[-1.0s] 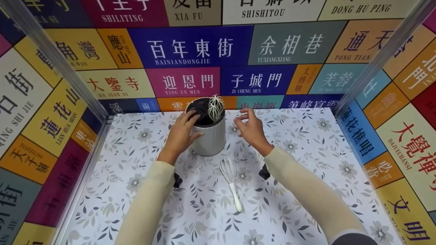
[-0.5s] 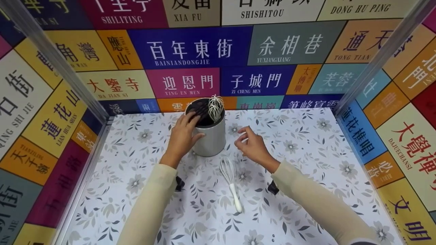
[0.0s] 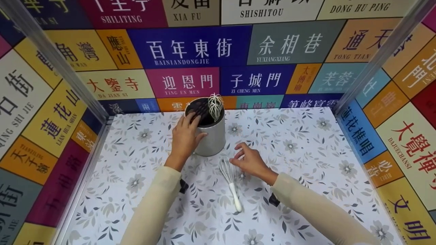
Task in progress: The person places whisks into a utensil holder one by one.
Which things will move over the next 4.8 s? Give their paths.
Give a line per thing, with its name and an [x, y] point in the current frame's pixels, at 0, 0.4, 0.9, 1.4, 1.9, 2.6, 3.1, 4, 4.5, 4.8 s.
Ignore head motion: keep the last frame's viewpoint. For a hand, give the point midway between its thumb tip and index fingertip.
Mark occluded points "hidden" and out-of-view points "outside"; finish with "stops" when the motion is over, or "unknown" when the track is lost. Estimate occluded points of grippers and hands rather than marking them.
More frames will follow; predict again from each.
white whisk: [232, 184] [232, 184] [232, 184] [231, 184] [232, 184] [230, 178] [230, 172] [228, 161] [228, 156] [227, 152]
right hand: [236, 152] [234, 163] [234, 172] [235, 175] [236, 175] [234, 169] [234, 163] [233, 153] [232, 146] [231, 143]

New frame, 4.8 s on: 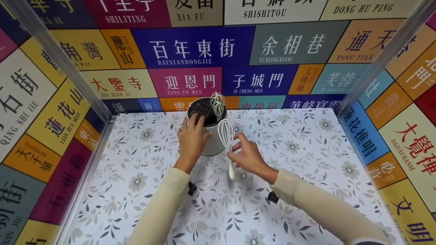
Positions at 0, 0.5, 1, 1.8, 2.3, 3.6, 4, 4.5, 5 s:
white whisk: [230, 152] [227, 140] [226, 128] [225, 115] [222, 107] [216, 105] [214, 109] [212, 111] [209, 115]
right hand: [233, 143] [232, 132] [230, 120] [229, 108] [227, 100] [221, 101] [220, 101] [217, 97] [217, 102]

